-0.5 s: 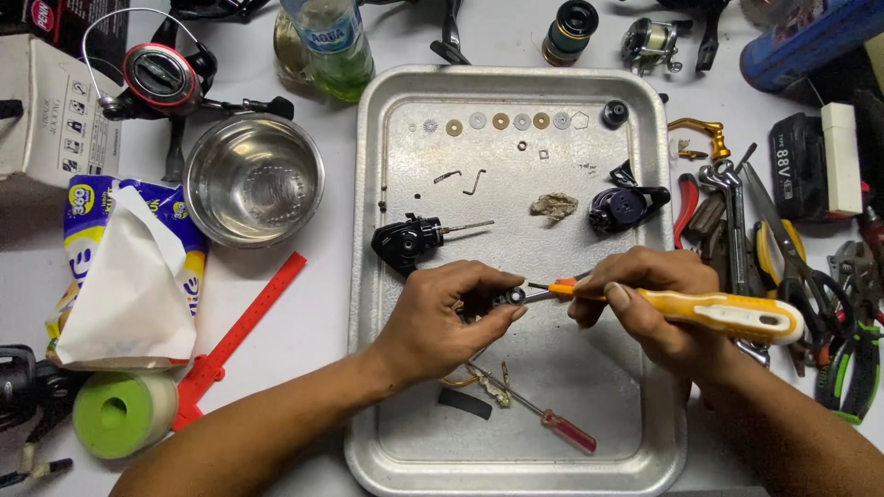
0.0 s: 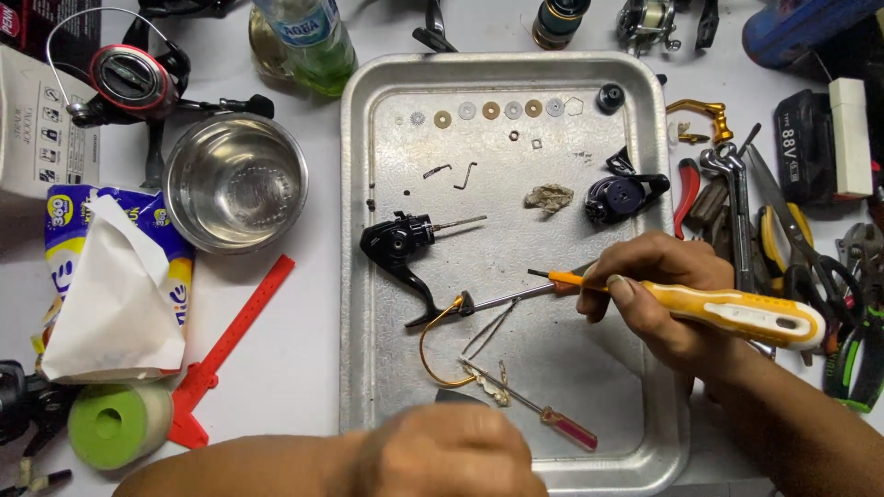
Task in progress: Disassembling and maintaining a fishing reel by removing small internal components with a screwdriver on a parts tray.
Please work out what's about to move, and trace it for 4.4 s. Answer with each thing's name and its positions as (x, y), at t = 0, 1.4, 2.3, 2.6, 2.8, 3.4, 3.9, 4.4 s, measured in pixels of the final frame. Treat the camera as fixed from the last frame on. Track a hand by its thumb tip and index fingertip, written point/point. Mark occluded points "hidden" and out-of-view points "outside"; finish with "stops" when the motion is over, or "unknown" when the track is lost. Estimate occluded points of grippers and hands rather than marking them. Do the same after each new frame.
yellow and white handled tool: (699, 306) (648, 382) (682, 345) (688, 361) (694, 368) (685, 367) (725, 362) (623, 285)
small gray curved reel part: hidden (494, 272) (509, 287) (511, 292) (513, 297) (512, 308) (508, 301) (506, 315)
left hand: (542, 495)/(566, 467) (496, 279)/(511, 253) (504, 299)/(524, 267) (504, 304)/(528, 271) (508, 311)/(532, 272) (512, 341)/(523, 292) (507, 332)/(521, 285) (495, 337)/(516, 300)
right hand: (610, 281)/(593, 281) (565, 329)/(555, 324) (598, 308)/(578, 307) (592, 319)/(576, 314) (599, 325)/(582, 326) (582, 335)/(576, 333) (621, 336)/(601, 334) (559, 310)/(594, 331)

